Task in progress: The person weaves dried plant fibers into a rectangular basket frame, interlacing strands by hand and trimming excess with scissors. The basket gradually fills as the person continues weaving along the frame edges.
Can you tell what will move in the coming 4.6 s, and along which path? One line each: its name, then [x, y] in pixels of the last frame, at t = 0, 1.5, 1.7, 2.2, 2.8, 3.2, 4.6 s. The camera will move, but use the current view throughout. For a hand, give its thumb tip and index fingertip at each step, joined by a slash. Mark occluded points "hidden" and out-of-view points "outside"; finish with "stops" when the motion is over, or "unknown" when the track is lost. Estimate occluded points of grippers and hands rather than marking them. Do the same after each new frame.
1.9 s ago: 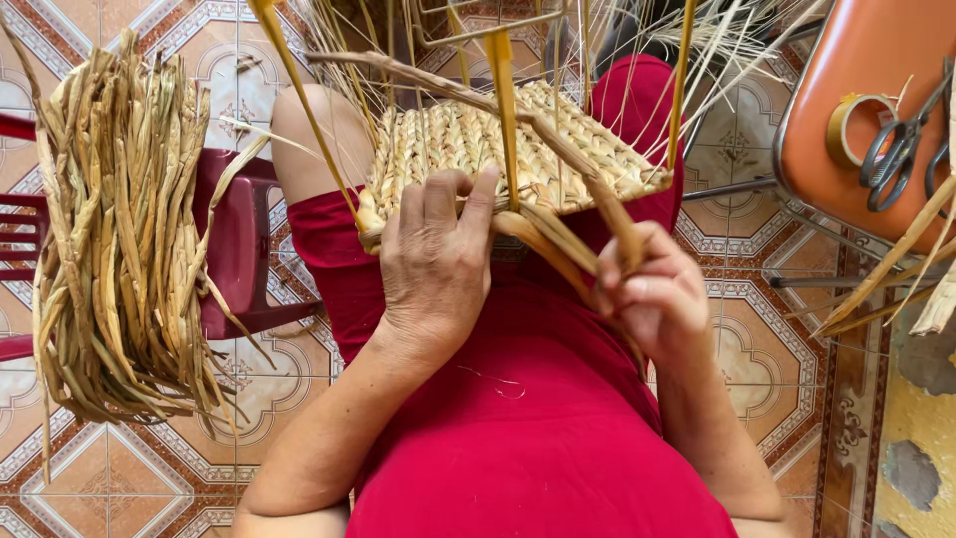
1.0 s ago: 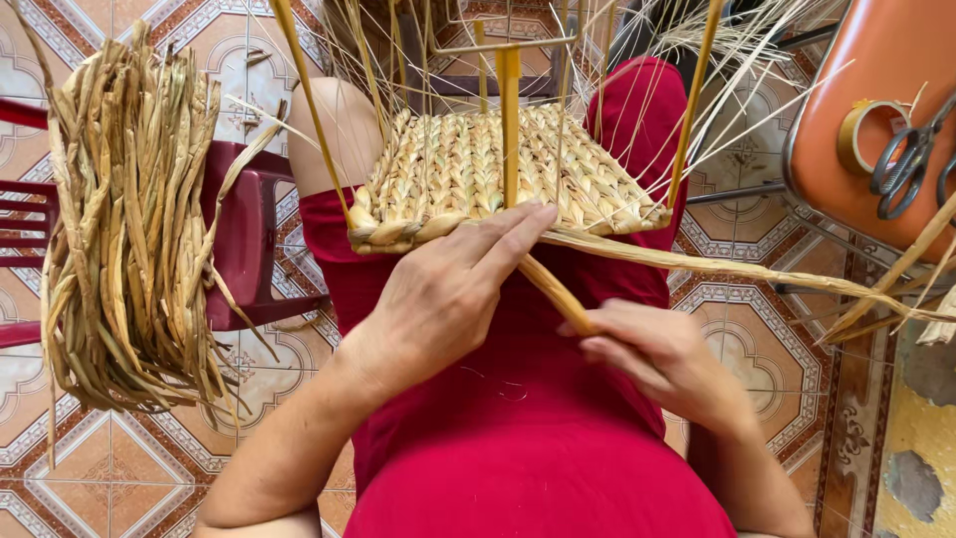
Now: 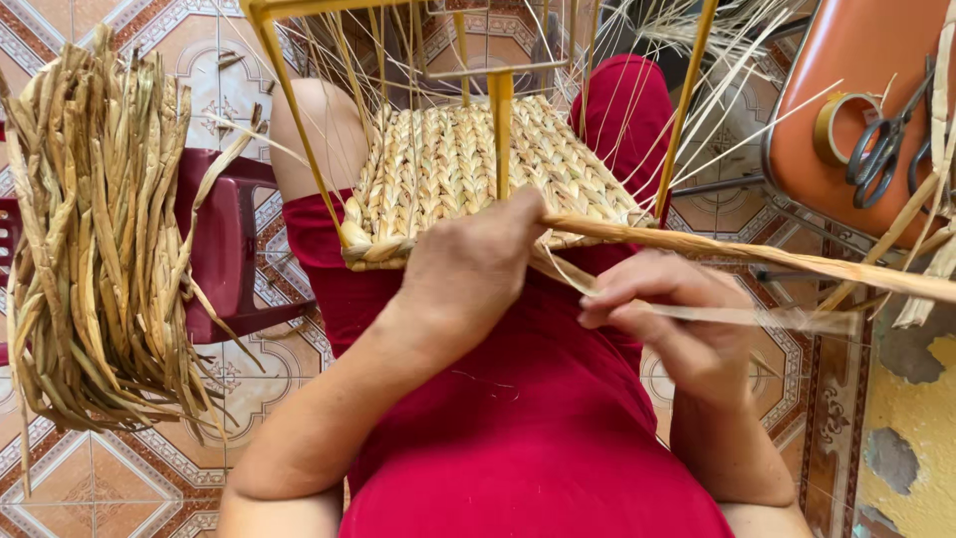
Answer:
pale dried fiber strand: [702, 314] [760, 137] [772, 230] [786, 254] [769, 205] [698, 231] [615, 264]
golden-brown dried fiber strand: [747, 257] [608, 251] [607, 306] [599, 291] [598, 300] [630, 306] [694, 280]
left hand: [528, 223]/[523, 218] [565, 238]/[558, 226] [563, 255]/[558, 241] [575, 248]/[572, 235] [557, 233]/[549, 221] [578, 244]/[591, 226] [574, 227]/[571, 212]
right hand: [624, 298]/[615, 277] [637, 256]/[637, 240] [611, 244]/[614, 218] [605, 234]/[611, 216] [664, 269]/[664, 260] [628, 241]/[646, 205] [668, 218]/[654, 210]

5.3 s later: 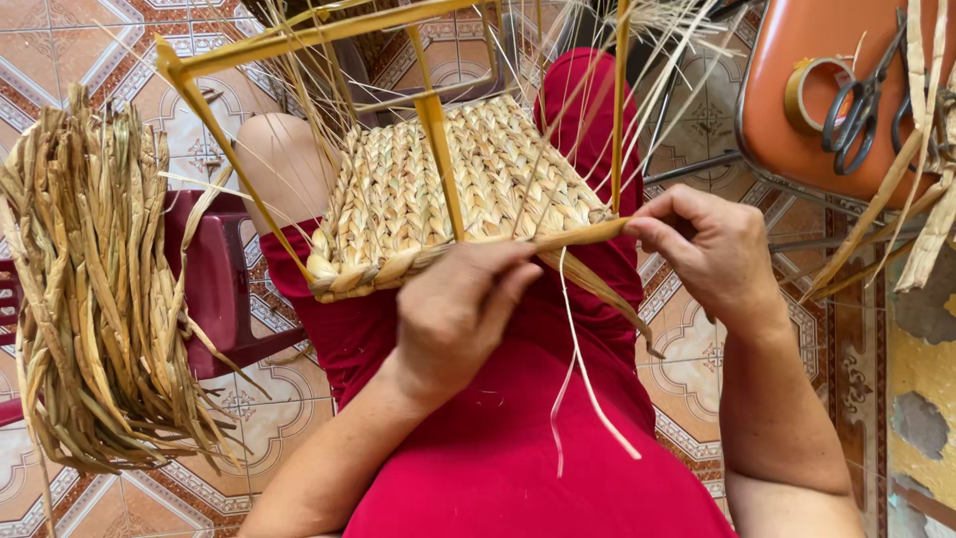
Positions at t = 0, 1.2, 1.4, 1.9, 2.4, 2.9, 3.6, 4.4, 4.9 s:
rectangular yellow basket frame with woven base: [445, 149] [432, 159] stops
pale dried fiber strand: [600, 288] [644, 152] [663, 129] [717, 148] [746, 156] [600, 271] [633, 243] [619, 268] [630, 277]
golden-brown dried fiber strand: [590, 233] [604, 252] [594, 247] [594, 263] [591, 317] [590, 319] [569, 210] [550, 111] [706, 211]
left hand: [531, 255]/[514, 225] [561, 241]/[554, 221] [564, 239]/[558, 221] [557, 233]/[564, 231] [575, 219]/[567, 216] [585, 232]/[591, 215] [584, 224]/[574, 208] [580, 208]/[570, 199] [575, 220]/[580, 187]
right hand: [631, 221]/[637, 213] [619, 204]/[607, 173] [607, 214]/[596, 180] [599, 235]/[594, 207] [657, 248]/[634, 245] [619, 249]/[624, 224] [660, 247]/[663, 230] [598, 182]/[577, 150] [669, 212]/[673, 203]

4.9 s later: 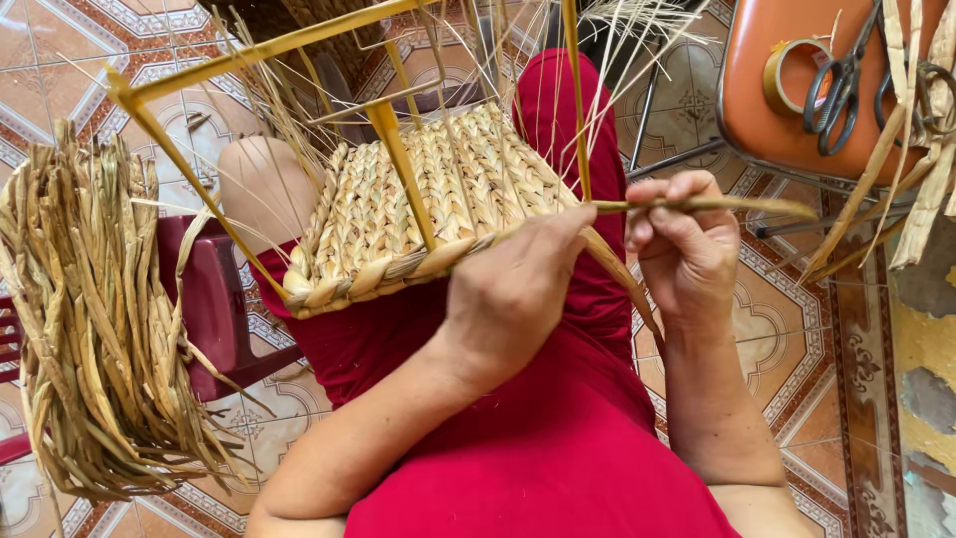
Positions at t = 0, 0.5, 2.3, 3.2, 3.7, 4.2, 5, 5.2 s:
pale dried fiber strand: [624, 281] [603, 210] [329, 312] [349, 323] [321, 332] [329, 231] [245, 208] [340, 240]
golden-brown dried fiber strand: [702, 205] [757, 195] [288, 230] [240, 215] [403, 271] [354, 271] [351, 300] [351, 307]
left hand: [567, 223]/[570, 190] [593, 231]/[585, 199] [261, 275]/[261, 261] [266, 270]/[273, 261] [266, 270]/[275, 257] [300, 261]/[306, 249] [281, 251]/[288, 246] [317, 251]/[318, 245]
right hand: [664, 207]/[668, 197] [614, 185]/[609, 175] [597, 240]/[591, 201] [300, 279]/[269, 259] [393, 273]/[377, 271] [345, 232]/[322, 221] [312, 272]/[283, 263] [329, 251]/[314, 226]

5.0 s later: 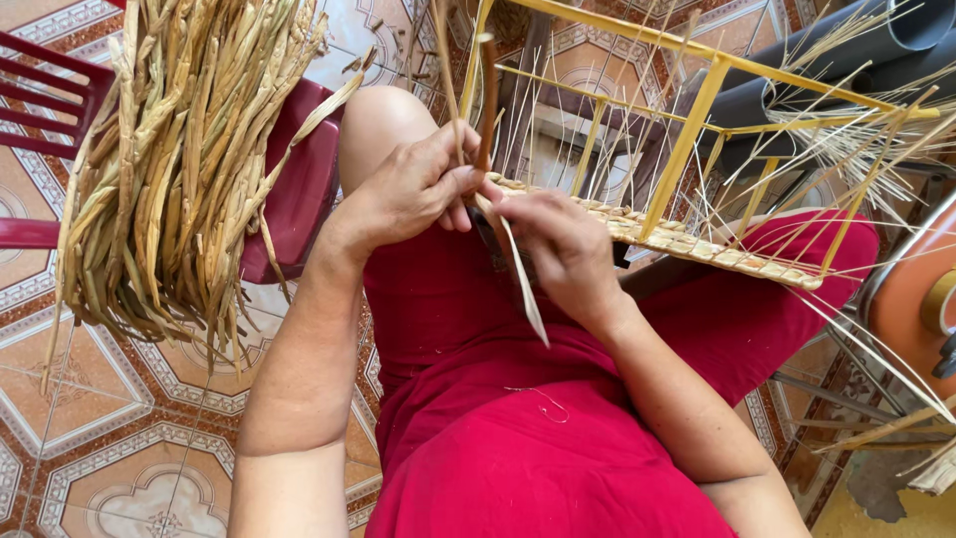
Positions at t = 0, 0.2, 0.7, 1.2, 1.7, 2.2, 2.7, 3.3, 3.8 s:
rectangular yellow basket frame with woven base: [672, 172] [668, 169] [656, 162] [654, 153] [665, 160] [665, 160] [665, 160] [661, 167] [663, 174]
pale dried fiber strand: [487, 105] [557, 198] [551, 220] [575, 215] [556, 212] [556, 212] [556, 212] [509, 200] hidden
golden-brown dried fiber strand: [520, 257] [512, 262] [515, 263] [516, 247] [516, 247] [516, 247] [516, 247] [537, 266] hidden
long curved dried fiber strand: [311, 124] [311, 124] [311, 124] [299, 128] [416, 245] [541, 335] [613, 331] [718, 326] [707, 316]
left hand: [479, 165]/[482, 163] [501, 184]/[504, 179] [485, 180]/[495, 150] [296, 161]/[280, 161] [387, 308]/[387, 301] [503, 390]/[497, 382] [486, 241]/[488, 210] [490, 202]/[486, 191] [491, 211]/[488, 204]
right hand: [515, 211]/[502, 188] [533, 199]/[534, 166] [560, 224]/[555, 211] [677, 251]/[669, 241] [474, 292]/[447, 242] [620, 223]/[591, 204] unknown

